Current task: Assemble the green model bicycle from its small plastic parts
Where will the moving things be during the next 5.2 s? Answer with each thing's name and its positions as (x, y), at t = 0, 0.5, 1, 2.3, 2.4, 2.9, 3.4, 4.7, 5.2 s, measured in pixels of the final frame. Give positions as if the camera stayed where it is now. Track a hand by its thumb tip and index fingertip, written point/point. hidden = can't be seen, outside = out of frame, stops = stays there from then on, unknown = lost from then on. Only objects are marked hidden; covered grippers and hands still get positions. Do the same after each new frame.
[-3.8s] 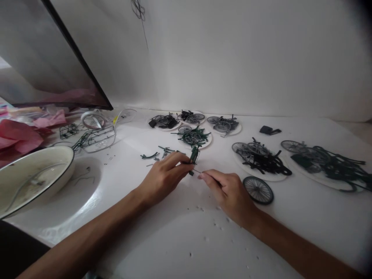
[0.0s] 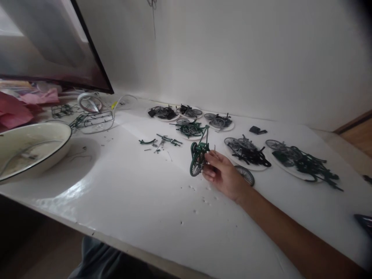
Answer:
green model bicycle frame with rear wheel: (199, 155) (202, 156) (196, 158) (191, 152) (197, 154) (207, 148) (203, 151) (204, 169) (208, 163)
small screwdriver: (214, 150) (216, 150) (213, 149) hidden hidden hidden (214, 151) (213, 162) (213, 163)
right hand: (206, 157)/(216, 161) (206, 156)/(215, 162) (203, 158)/(215, 163) (200, 163)/(214, 167) (195, 168)/(210, 171) (205, 154)/(211, 164) (215, 154)/(209, 154) (215, 167)/(228, 179) (215, 168)/(224, 182)

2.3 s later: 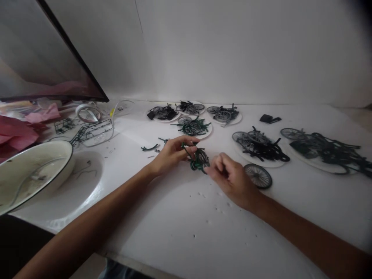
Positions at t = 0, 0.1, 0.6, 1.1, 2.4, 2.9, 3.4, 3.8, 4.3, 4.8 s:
green model bicycle frame with rear wheel: (197, 157) (203, 159) (214, 151) (210, 155) (213, 177) (216, 170) (212, 160) (201, 156) (198, 161) (223, 192)
small screwdriver: hidden hidden hidden (223, 154) (222, 168) (222, 170) (219, 169) (217, 163) (222, 161) (219, 153)
left hand: (199, 149)/(201, 142) (200, 150)/(197, 143) (207, 169)/(220, 156) (204, 153)/(205, 149) (214, 164)/(214, 167) (217, 170)/(220, 164) (211, 164)/(217, 162) (202, 151)/(202, 148) (194, 142)/(198, 140) (184, 141)/(185, 143)
right hand: (208, 169)/(225, 173) (204, 174)/(221, 176) (213, 159)/(221, 168) (224, 158)/(218, 157) (227, 174)/(244, 188) (227, 176)/(239, 192) (222, 168)/(225, 185) (217, 162)/(215, 175) (224, 158)/(218, 154) (215, 161)/(214, 170)

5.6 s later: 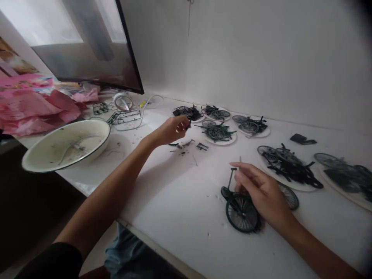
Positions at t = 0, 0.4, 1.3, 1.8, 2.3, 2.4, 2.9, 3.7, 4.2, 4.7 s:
green model bicycle frame with rear wheel: (239, 207) (240, 197) stops
green model front fork: (188, 124) (228, 165) (221, 167) (225, 166) (230, 165) (231, 166) (233, 168) (232, 171) (229, 173) (225, 173)
curved green model mudguard: (174, 144) (174, 144) (196, 134) (221, 153) (221, 158) (223, 159) (229, 161) (236, 166) stops
left hand: (186, 132)/(189, 129) (238, 173)/(232, 169) (190, 140)/(189, 139) (214, 154)/(215, 155) (220, 161)/(219, 157) (225, 164)/(228, 159) (233, 162)/(234, 158) (238, 178)/(239, 169) (238, 181)/(241, 173) (234, 182)/(238, 175)
right hand: (236, 172)/(230, 166) (238, 178)/(234, 168) (238, 177)/(235, 174) (244, 175)/(244, 174) (248, 173)/(248, 174) (246, 173)/(248, 174) (246, 175)/(250, 177) (246, 178)/(249, 181) (243, 183)/(247, 186) (240, 184)/(244, 188)

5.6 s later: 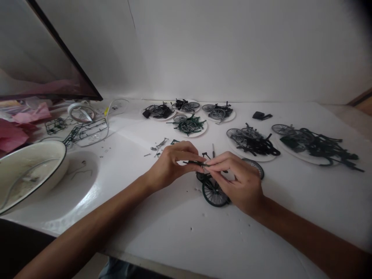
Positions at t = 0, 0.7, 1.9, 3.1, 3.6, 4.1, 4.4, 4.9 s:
green model front fork: (199, 164) (200, 163) (201, 163) (125, 108) (126, 109) (138, 108) (186, 139) (204, 155)
curved green model mudguard: (205, 157) (201, 160) (199, 151) (121, 113) (122, 114) (154, 129) (182, 142) (201, 158)
left hand: (205, 172)/(211, 163) (207, 169)/(205, 157) (204, 174)/(204, 164) (128, 112)/(126, 115) (130, 112)/(126, 116) (140, 112)/(146, 118) (190, 145)/(191, 151) (204, 162)/(205, 166)
right hand: (211, 169)/(211, 174) (206, 167)/(203, 161) (209, 168)/(203, 166) (152, 141)/(152, 142) (151, 143)/(152, 146) (160, 136)/(159, 139) (205, 140)/(210, 141) (209, 161)/(214, 162)

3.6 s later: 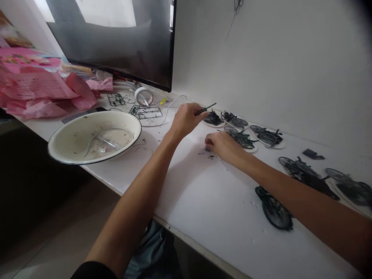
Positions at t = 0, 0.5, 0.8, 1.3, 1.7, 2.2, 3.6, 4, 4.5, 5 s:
green model front fork: (205, 109) (229, 113) (279, 157) (283, 177) (283, 177) (276, 180) (276, 182) stops
curved green model mudguard: (199, 112) (238, 136) (272, 158) (278, 178) (278, 179) (272, 181) (272, 183) stops
left hand: (208, 112)/(202, 114) (233, 117)/(228, 123) (292, 164)/(275, 168) (286, 184)/(280, 188) (290, 185)/(282, 189) (282, 187)/(274, 191) (281, 188)/(271, 194) (281, 190)/(272, 195) (279, 190)/(271, 195) (277, 189)/(270, 194)
right hand: (208, 145)/(207, 147) (233, 144)/(231, 145) (306, 165)/(319, 168) (291, 185)/(306, 188) (293, 184)/(307, 188) (286, 185)/(294, 187) (282, 185)/(287, 183) (283, 185)/(288, 184) stops

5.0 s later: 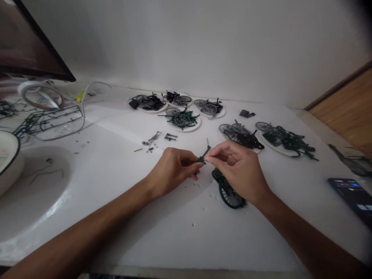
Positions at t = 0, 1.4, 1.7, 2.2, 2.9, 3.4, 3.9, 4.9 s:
small screwdriver: (208, 143) (209, 145) (232, 128) (256, 161) (256, 173) (233, 162) (234, 164) (221, 167)
green model front fork: (202, 157) (195, 141) (203, 150) (220, 163) (220, 177) (207, 153) (209, 154) (208, 158)
curved green model mudguard: (200, 160) (192, 142) (198, 142) (212, 158) (220, 180) (208, 160) (212, 163) (210, 162)
left hand: (204, 164)/(202, 170) (194, 146)/(194, 145) (200, 154)/(203, 149) (212, 168)/(214, 166) (224, 187)/(229, 178) (210, 162)/(210, 154) (212, 163)/(208, 157) (209, 166)/(211, 159)
right hand: (208, 157)/(212, 157) (214, 150)/(212, 151) (240, 118)/(238, 123) (234, 159)/(237, 165) (230, 173)/(230, 177) (231, 166)/(230, 168) (231, 166)/(229, 167) (221, 174)/(217, 175)

